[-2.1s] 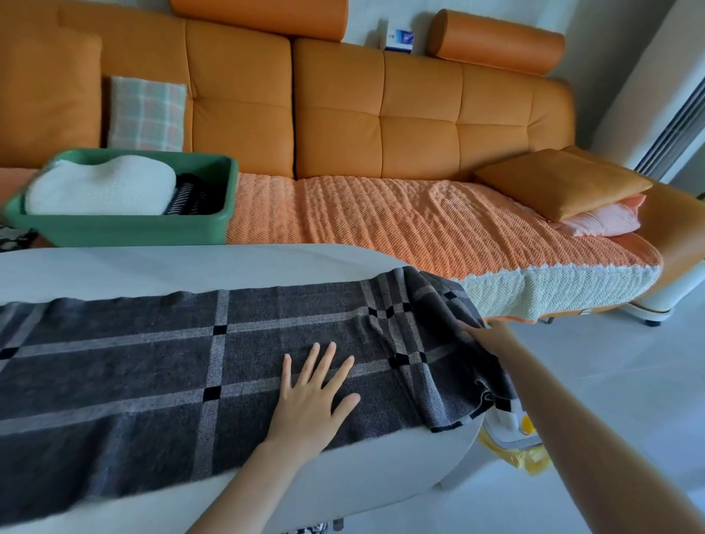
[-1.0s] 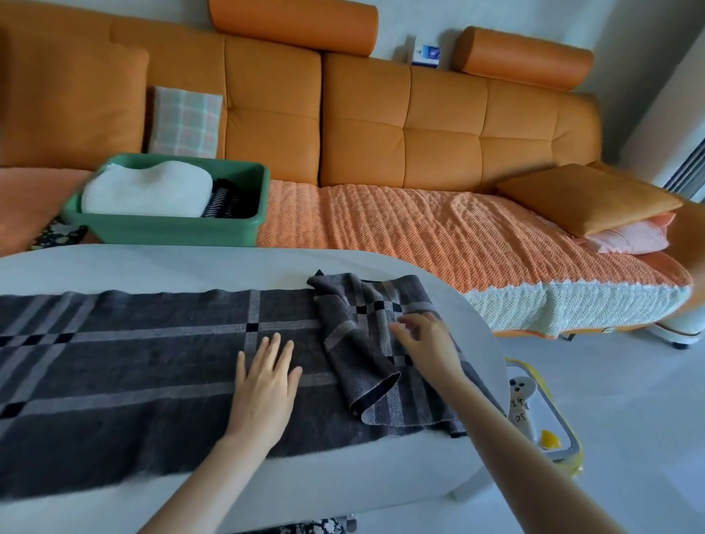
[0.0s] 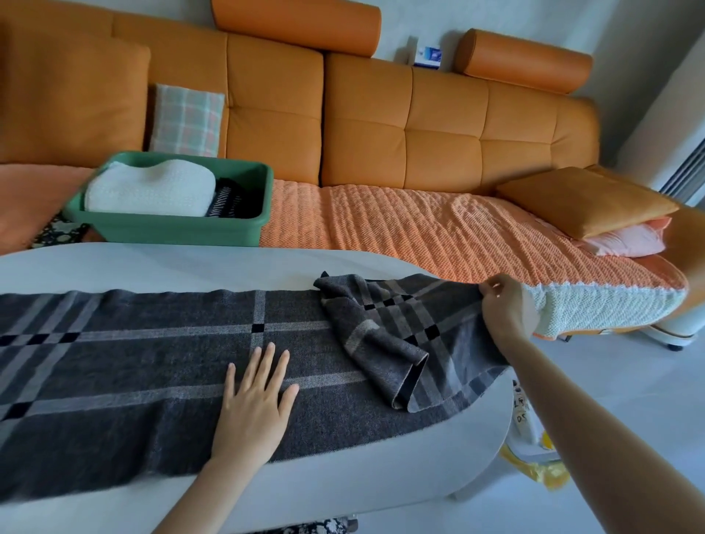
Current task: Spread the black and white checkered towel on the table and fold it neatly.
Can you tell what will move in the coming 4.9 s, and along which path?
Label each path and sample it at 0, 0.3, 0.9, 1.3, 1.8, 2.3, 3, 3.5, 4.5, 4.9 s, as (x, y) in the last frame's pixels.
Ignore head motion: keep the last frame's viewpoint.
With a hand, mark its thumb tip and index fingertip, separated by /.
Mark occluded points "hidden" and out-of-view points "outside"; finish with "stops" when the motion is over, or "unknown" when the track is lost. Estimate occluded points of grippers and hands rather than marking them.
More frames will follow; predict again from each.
black and white checkered towel: (242, 371) (242, 368) (237, 371) (235, 372) (225, 372) (203, 378) (184, 378) (108, 385) (17, 394) outside
left hand: (291, 383)/(278, 362) (292, 381)/(279, 360) (293, 384)/(278, 361) (292, 383)/(279, 360) (272, 353)/(271, 337) (313, 362)/(303, 351) (326, 348)/(302, 340) (186, 338)/(203, 349) outside outside
right hand: (489, 283)/(485, 288) (501, 270)/(498, 272) (367, 336)/(370, 339) (431, 319)/(443, 345) (320, 322)/(316, 324) (345, 301)/(337, 288) (308, 265)/(310, 268) (218, 248)/(222, 242) outside outside

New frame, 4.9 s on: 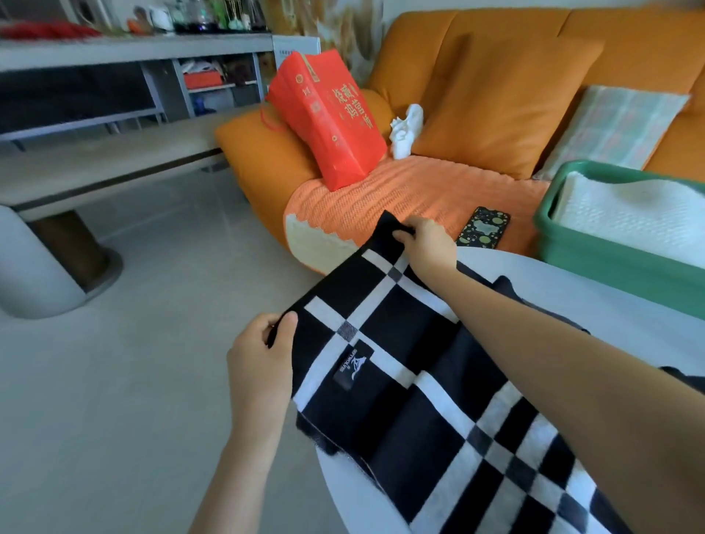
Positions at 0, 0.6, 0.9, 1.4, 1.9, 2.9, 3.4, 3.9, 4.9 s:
black and white checkered towel: (457, 402) (478, 411) (507, 426) (593, 484) outside outside outside outside outside
left hand: (288, 311)/(294, 327) (290, 340)/(288, 323) (412, 368)/(408, 338) (516, 458)/(478, 428) (548, 514)/(529, 455) (402, 463)/(398, 468) (378, 492)/(375, 449) (495, 490)/(469, 450) (588, 486)/(550, 429)
right hand: (399, 232)/(401, 231) (384, 260)/(400, 235) (437, 378)/(445, 320) (578, 477)/(540, 385) outside/(662, 442) (415, 455)/(412, 456) (464, 491)/(450, 432) outside outside

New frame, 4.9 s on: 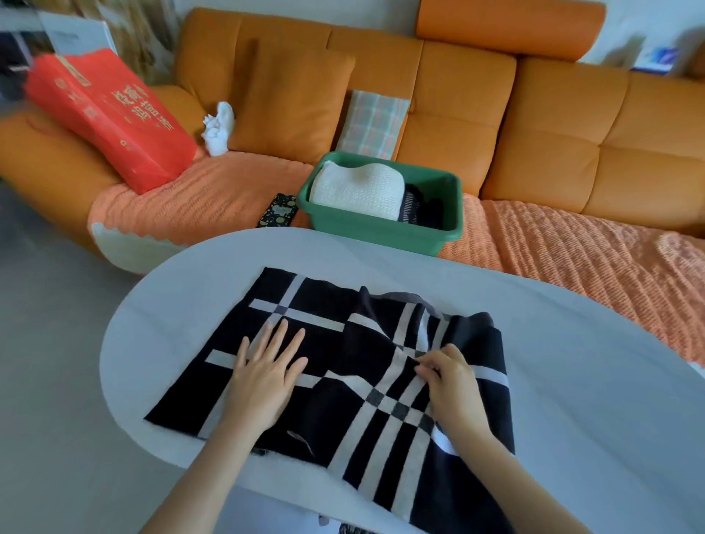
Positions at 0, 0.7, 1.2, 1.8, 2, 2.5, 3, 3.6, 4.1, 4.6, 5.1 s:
black and white checkered towel: (358, 380) (372, 385) (374, 385) (377, 388) (378, 390) (379, 388) (377, 389) (377, 390) (393, 392) (408, 391) (394, 387)
right hand: (424, 363)/(417, 369) (466, 369)/(460, 349) (456, 350)/(460, 328) (470, 333)/(470, 323) (473, 337)/(476, 331) (470, 307)/(474, 309) (413, 376)/(412, 380) (463, 317)/(474, 324) (514, 323)/(524, 334) (341, 284)/(352, 285) (309, 273)/(314, 269)

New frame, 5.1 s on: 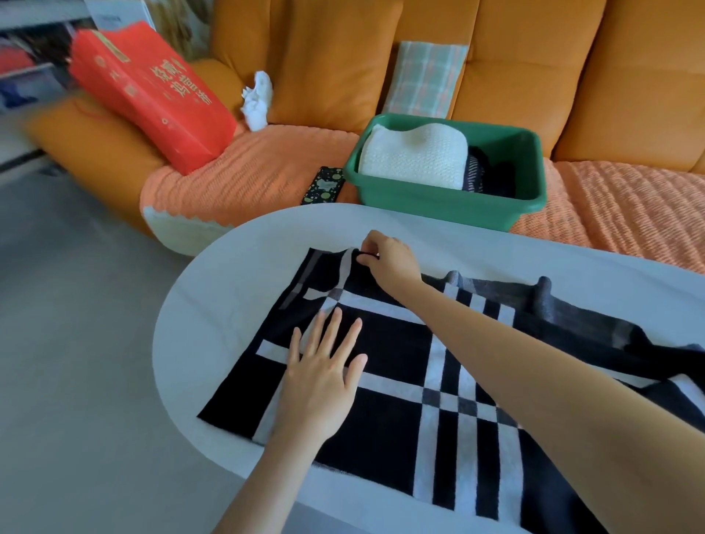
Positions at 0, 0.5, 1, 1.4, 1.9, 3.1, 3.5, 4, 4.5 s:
black and white checkered towel: (463, 385) (438, 375) (429, 370) (445, 371) (442, 384) (459, 375) (465, 387) (462, 386) (458, 388)
left hand: (360, 351)/(354, 320) (357, 351)/(346, 321) (338, 348)/(326, 325) (337, 335)/(324, 308) (388, 306)/(379, 274) (394, 310)/(382, 277) (425, 340)/(406, 305) (433, 351)/(425, 312) (432, 350)/(423, 312)
right hand: (360, 255)/(365, 251) (316, 249)/(340, 259) (313, 248)/(317, 245) (377, 248)/(374, 247) (509, 284)/(535, 298) (564, 475)/(567, 405) outside outside outside

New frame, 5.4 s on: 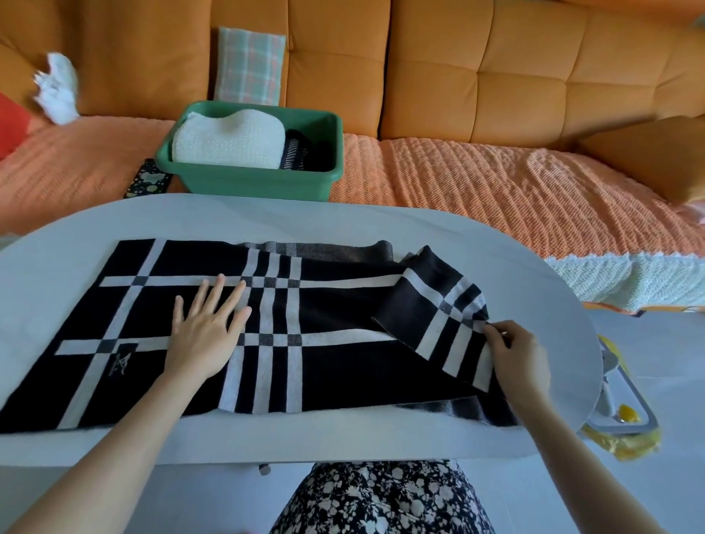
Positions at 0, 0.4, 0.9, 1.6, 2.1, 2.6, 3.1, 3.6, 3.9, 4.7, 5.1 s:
black and white checkered towel: (267, 333) (268, 330) (263, 330) (246, 332) (277, 330) (272, 330) (281, 334) (280, 336) (283, 337) (264, 331) (284, 329)
left hand: (246, 308)/(241, 278) (247, 307)/(241, 277) (264, 312)/(261, 284) (263, 312)/(263, 283) (267, 312)/(268, 283) (267, 314)/(269, 283) (266, 313)/(269, 283) (267, 313)/(267, 286) (266, 311)/(266, 283) (346, 307)/(331, 291) (352, 312)/(340, 284)
right hand: (487, 324)/(482, 330) (500, 307)/(494, 313) (445, 263)/(441, 261) (413, 273)/(403, 308) (484, 262)/(486, 276) (335, 242)/(330, 235) (304, 277)/(312, 260) (307, 252)/(315, 242) (322, 246)/(324, 236) (422, 279)/(421, 280) (545, 272)/(543, 259)

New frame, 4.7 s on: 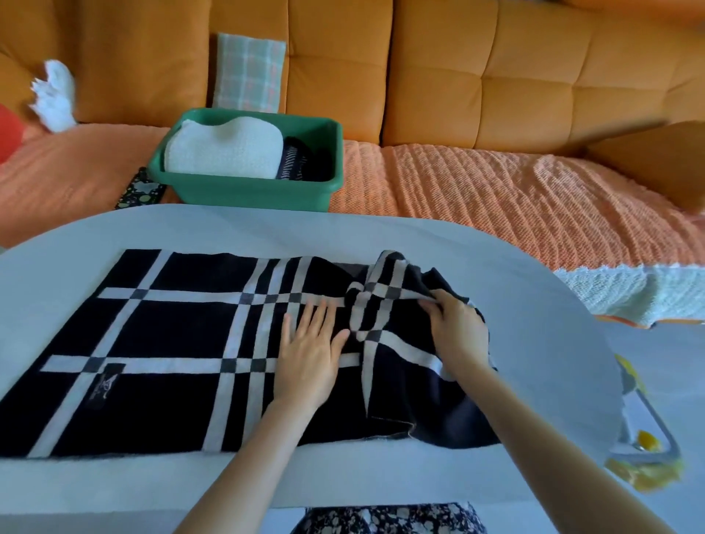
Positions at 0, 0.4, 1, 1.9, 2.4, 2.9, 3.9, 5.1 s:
black and white checkered towel: (256, 355) (279, 349) (283, 353) (296, 351) (295, 353) (298, 353) (296, 352) (304, 355)
left hand: (344, 329)/(329, 310) (350, 335)/(338, 302) (350, 337)/(339, 300) (351, 335)/(338, 309) (350, 335)/(337, 307) (349, 335)/(338, 308) (307, 278)/(307, 257) (304, 261)/(303, 244)
right hand: (425, 298)/(425, 298) (559, 290)/(556, 276) (503, 324)/(497, 320) (393, 271)/(400, 260) (394, 255)/(397, 251) (377, 280)/(382, 276) (349, 258)/(365, 266) (367, 258)/(372, 243)

